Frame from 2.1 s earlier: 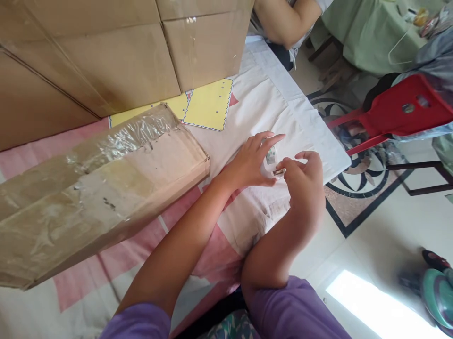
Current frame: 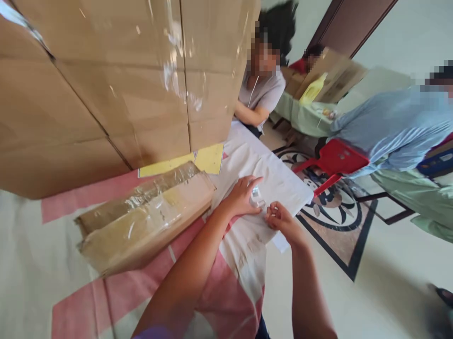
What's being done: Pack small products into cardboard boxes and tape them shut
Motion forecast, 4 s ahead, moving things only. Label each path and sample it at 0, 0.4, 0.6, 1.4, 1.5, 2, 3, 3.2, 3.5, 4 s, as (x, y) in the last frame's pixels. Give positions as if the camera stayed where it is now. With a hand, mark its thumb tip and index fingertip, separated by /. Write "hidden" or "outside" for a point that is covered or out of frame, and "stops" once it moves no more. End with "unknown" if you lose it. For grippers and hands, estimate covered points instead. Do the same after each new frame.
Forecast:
small cardboard box with old tape: (149, 218) (149, 218) (149, 218) (158, 219) (153, 220) (147, 224) (148, 226) (150, 223) (151, 219) (150, 218)
piece of clear tape: (266, 213) (269, 221) (240, 242) (116, 223) (113, 214) (92, 229) (51, 240) (74, 239) (93, 223) (101, 224)
left hand: (259, 208)/(263, 178) (271, 224)/(264, 220) (235, 243)/(229, 251) (124, 229)/(113, 239) (126, 223)/(116, 227) (96, 240)/(79, 246) (51, 243)/(38, 250) (63, 244)/(42, 249) (83, 237)/(75, 229) (97, 239)/(89, 230)
right hand: (262, 212)/(271, 210) (267, 232)/(272, 225) (245, 250)/(244, 242) (184, 181)/(175, 158) (189, 185)/(180, 161) (185, 195)/(182, 172) (185, 197)/(183, 173) (182, 195)/(182, 172) (180, 192)/(182, 171) (179, 191)/(181, 170)

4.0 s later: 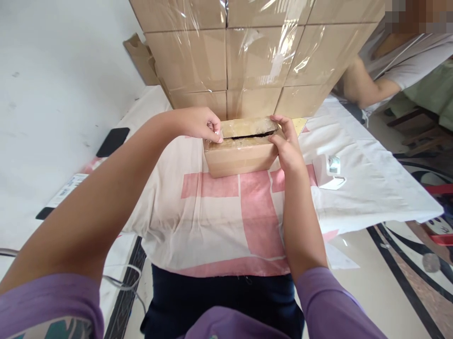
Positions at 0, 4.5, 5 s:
small cardboard box with old tape: (241, 147) (265, 78) (265, 78)
small cardboard box with printed flaps: hidden (125, 69) (132, 90)
left hand: (218, 142)/(213, 138) (110, 83)/(122, 95) (120, 106)/(130, 107)
right hand: (267, 133)/(273, 119) (162, 112)/(162, 117) (163, 108)/(163, 105)

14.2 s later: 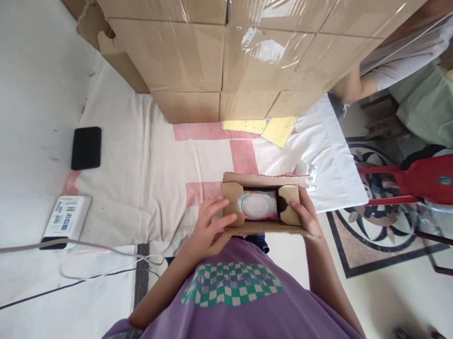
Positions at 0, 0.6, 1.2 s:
small cardboard box with printed flaps: (262, 205) (243, 189) (246, 187)
pink and white wipes pack: (258, 205) (243, 186) hidden
left hand: (229, 228)/(237, 216) (211, 199)/(197, 173) (214, 198)/(219, 191)
right hand: (291, 199)/(291, 183) (280, 183)/(277, 167) (276, 179)/(275, 172)

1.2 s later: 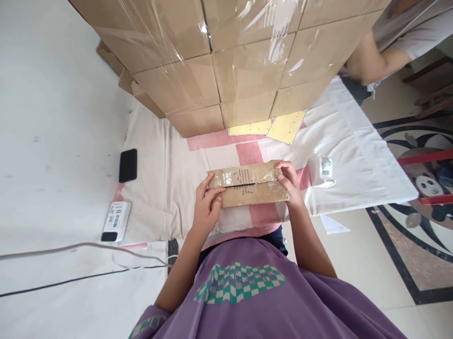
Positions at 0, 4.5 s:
small cardboard box with printed flaps: (248, 186) (242, 194)

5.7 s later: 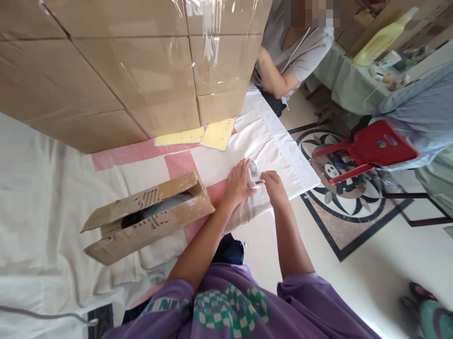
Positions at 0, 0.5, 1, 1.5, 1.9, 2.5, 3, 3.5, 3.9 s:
piece of clear tape: hidden (259, 187) (259, 188) (259, 213) (207, 270) (112, 244) (127, 230) (126, 229) (118, 234)
left hand: (255, 188)/(250, 159) (260, 186)/(250, 160) (259, 186)/(250, 160) (257, 211)/(260, 206) (197, 275)/(199, 274) (100, 247)/(109, 239) (122, 230)/(127, 228) (126, 228)/(125, 225) (91, 221)/(93, 220)
right hand: (260, 173)/(259, 180) (261, 185)/(260, 192) (257, 189)/(259, 195) (257, 215)/(254, 219) (215, 254)/(214, 253) (160, 221)/(153, 201) stops

